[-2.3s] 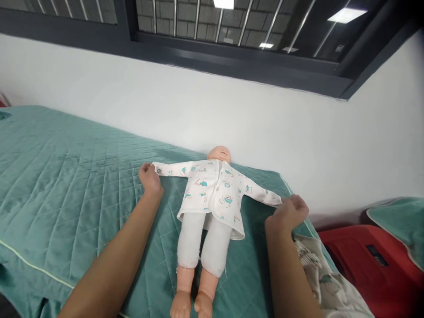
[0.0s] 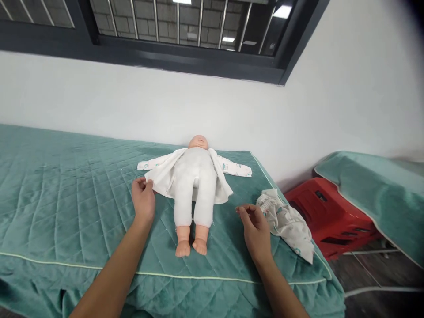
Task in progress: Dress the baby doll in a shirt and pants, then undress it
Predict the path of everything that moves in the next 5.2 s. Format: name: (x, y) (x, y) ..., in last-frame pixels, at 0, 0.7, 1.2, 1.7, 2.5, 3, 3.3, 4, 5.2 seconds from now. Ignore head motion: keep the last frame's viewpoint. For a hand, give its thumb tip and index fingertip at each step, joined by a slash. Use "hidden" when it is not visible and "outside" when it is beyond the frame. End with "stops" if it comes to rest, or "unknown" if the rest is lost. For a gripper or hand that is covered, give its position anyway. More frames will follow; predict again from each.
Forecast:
white printed baby pants: (286, 223) (278, 214) (203, 221) (143, 255) (184, 232) (180, 217) (179, 227) (180, 228) (186, 242)
left hand: (151, 179)/(147, 178) (156, 202)/(157, 200) (193, 241)/(196, 228) unknown
right hand: (243, 207)/(241, 209) (266, 227)/(262, 228) (215, 201)/(228, 189) unknown

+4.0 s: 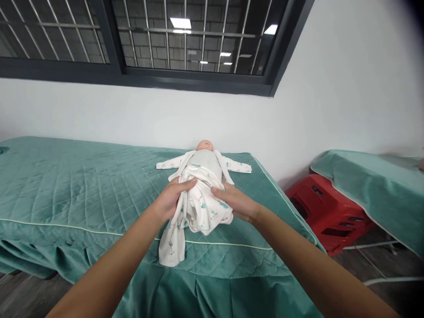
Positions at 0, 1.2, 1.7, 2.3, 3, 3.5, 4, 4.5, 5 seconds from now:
white printed baby pants: (197, 206) (200, 223) (206, 228) (201, 209) (203, 196) (198, 191) stops
left hand: (201, 182)/(206, 175) (217, 202)/(213, 203) (219, 211)/(216, 211) (220, 185)/(220, 188) (214, 170)/(212, 175) (200, 173)/(202, 174) (205, 184)/(202, 183) (195, 170)/(191, 178) (200, 179)/(203, 176)
right hand: (209, 187)/(199, 188) (216, 206)/(213, 200) (218, 212)/(215, 207) (228, 196)/(227, 189) (223, 181)/(225, 178) (200, 176)/(205, 178) (208, 166)/(211, 171) (202, 184)/(201, 181) (208, 169)/(207, 168)

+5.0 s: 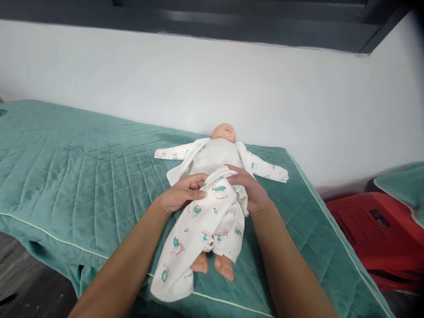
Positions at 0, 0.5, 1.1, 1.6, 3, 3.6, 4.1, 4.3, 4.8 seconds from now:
white printed baby pants: (205, 221) (205, 218) (207, 217) (204, 221) (212, 215) (219, 254) (220, 278) (209, 275) (203, 268)
left hand: (208, 195)/(213, 186) (204, 181)/(204, 181) (208, 195)/(212, 184) (204, 180)/(202, 182) (207, 188)/(209, 184) (210, 243)/(213, 241) (205, 314)/(201, 287) (190, 306)/(188, 283) (175, 267)/(179, 258)
right hand: (224, 180)/(222, 175) (213, 186)/(214, 181) (220, 177)/(218, 173) (203, 203)/(197, 187) (208, 187)/(203, 182) (203, 220)/(208, 215) (209, 237)/(213, 231) (205, 243)/(209, 228) (195, 243)/(209, 230)

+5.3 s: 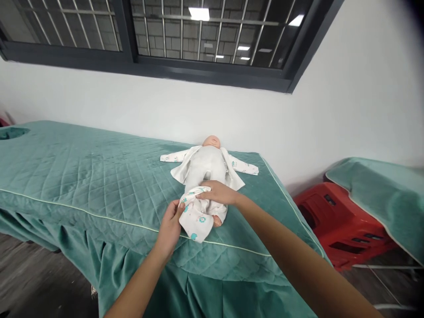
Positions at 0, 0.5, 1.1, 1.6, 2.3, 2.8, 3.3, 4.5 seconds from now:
white printed baby pants: (200, 213) (200, 199) (200, 194) (201, 195) (201, 195) (201, 195) (202, 197) (206, 192)
left hand: (186, 201)/(189, 203) (187, 180)/(188, 180) (190, 175)/(192, 174) (189, 173)/(190, 175) (188, 172)/(189, 177) (188, 174)/(190, 176) (189, 180)/(188, 183) (197, 171)/(201, 169)
right hand: (196, 196)/(200, 196) (199, 185)/(201, 185) (202, 178)/(204, 177) (222, 185)/(223, 190) (222, 189)/(224, 190) (222, 191)/(225, 192) (224, 186)/(225, 189) (224, 168)/(225, 172)

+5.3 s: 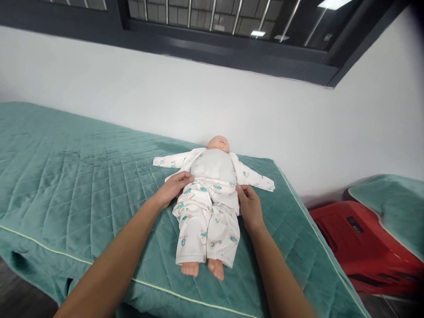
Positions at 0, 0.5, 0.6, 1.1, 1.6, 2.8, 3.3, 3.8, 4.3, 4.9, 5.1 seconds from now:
left hand: (194, 178)/(192, 182) (190, 192)/(195, 185) (188, 195)/(195, 185) (186, 195)/(196, 183) (191, 194)/(193, 188) (192, 179)/(191, 179) (196, 180)/(194, 180) (199, 165)/(196, 167) (194, 168)/(192, 171) (195, 177)/(194, 176) (193, 181)/(194, 178)
right hand: (238, 186)/(235, 192) (235, 191)/(234, 193) (234, 195)/(233, 193) (230, 198)/(234, 195) (232, 197)/(232, 190) (236, 192)/(235, 189) (231, 191)/(235, 186) (232, 171)/(237, 176) (232, 175)/(232, 176) (234, 180)/(235, 186) (234, 183)/(236, 187)

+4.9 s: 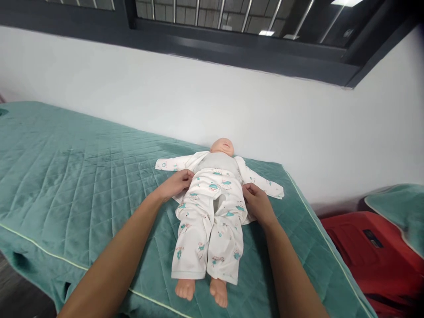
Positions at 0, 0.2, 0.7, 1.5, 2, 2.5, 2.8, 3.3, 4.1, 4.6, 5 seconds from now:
left hand: (198, 182)/(197, 181) (195, 187)/(197, 183) (194, 192)/(197, 182) (196, 184)/(198, 184) (198, 185)/(201, 182) (208, 178)/(210, 176) (202, 183)/(208, 179) (198, 180)/(205, 181) (198, 179)/(202, 179) (199, 171)/(199, 172) (197, 164)/(198, 166)
right hand: (240, 186)/(240, 192) (240, 189)/(241, 194) (240, 197)/(241, 193) (237, 196)/(238, 195) (236, 194)/(233, 191) (237, 188)/(233, 180) (237, 189)/(232, 183) (238, 190)/(233, 187) (239, 190)/(236, 186) (239, 188)/(240, 183) (243, 182)/(245, 182)

